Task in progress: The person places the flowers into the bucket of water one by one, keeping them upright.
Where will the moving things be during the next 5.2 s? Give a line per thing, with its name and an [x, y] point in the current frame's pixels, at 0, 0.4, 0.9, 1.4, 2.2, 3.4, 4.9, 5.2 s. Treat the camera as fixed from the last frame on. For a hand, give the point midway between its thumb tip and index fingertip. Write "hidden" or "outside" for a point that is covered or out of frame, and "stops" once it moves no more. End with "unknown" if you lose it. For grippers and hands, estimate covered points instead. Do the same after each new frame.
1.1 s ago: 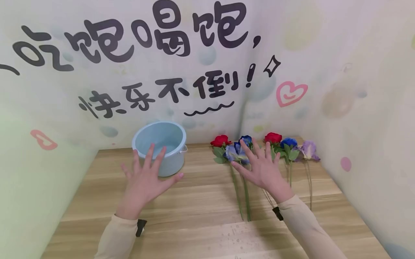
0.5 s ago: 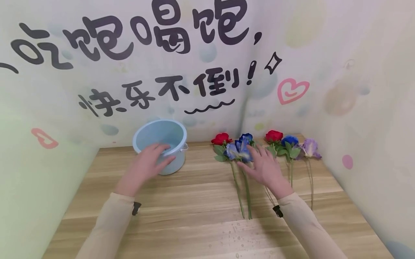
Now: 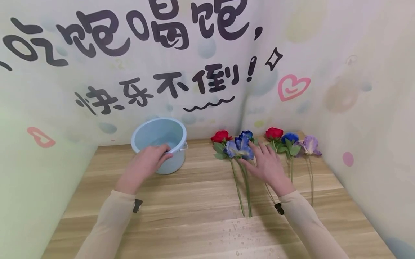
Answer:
light blue plastic bucket: [160, 143] [162, 150] stops
blue-violet iris: [241, 152] [241, 152] [241, 152] [236, 150] [225, 89] [175, 106] [182, 118] [182, 117]
left hand: [171, 155] [173, 164] stops
right hand: [245, 151] [244, 152] [245, 156] [241, 157] [224, 100] [176, 111] [182, 126] [183, 128]

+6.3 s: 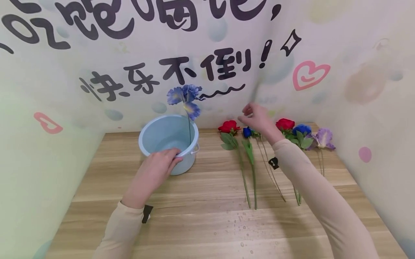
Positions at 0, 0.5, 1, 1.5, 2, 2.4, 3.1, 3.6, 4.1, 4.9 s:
blue and teal rose: [257, 136] [257, 136] [257, 132] [255, 126] [255, 103] [259, 87] [249, 39] [214, 58] [187, 101] [197, 102]
right hand: [240, 115] [256, 128] [259, 136] [257, 128] [257, 103] [259, 87] [248, 34] [211, 62] [187, 106] [195, 108]

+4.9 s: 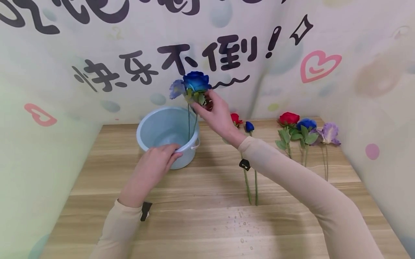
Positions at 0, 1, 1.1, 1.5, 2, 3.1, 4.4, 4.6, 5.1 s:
red rose: [287, 136] [287, 136] [287, 136] [287, 136] [287, 136] [288, 135] [282, 92] [281, 79] [262, 51]
right hand: [196, 101] [200, 108] [199, 109] [203, 109] [219, 106] [284, 134] [276, 89] [274, 74] [256, 39]

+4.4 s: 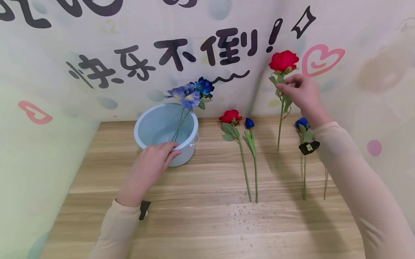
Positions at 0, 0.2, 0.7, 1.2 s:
red rose: [283, 88] [282, 75] [262, 45] [241, 29]
right hand: [277, 85] [275, 69] [256, 32] [236, 6]

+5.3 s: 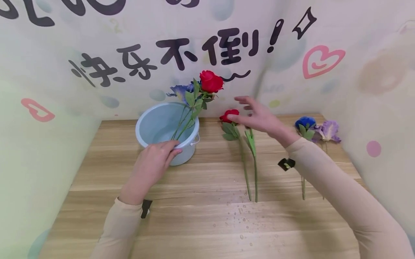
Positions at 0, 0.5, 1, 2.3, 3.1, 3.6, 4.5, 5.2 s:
blue tulip: [253, 147] [253, 147] [253, 147] [252, 72] [213, 82] [197, 112] [195, 117] [200, 119]
right hand: [231, 107] [267, 120] [250, 134] [260, 45] [219, 54] [196, 93] [196, 99] [207, 95]

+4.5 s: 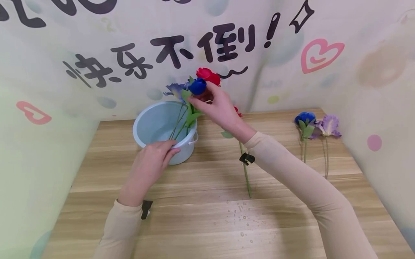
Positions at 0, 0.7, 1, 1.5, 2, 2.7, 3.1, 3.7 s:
royal blue rose: [305, 129] [305, 129] [305, 129] [305, 129] [305, 129] [303, 130] [299, 132] [291, 112]
right hand: [192, 97] [203, 94] [205, 97] [208, 96] [251, 79] [299, 124] [294, 121] [288, 91]

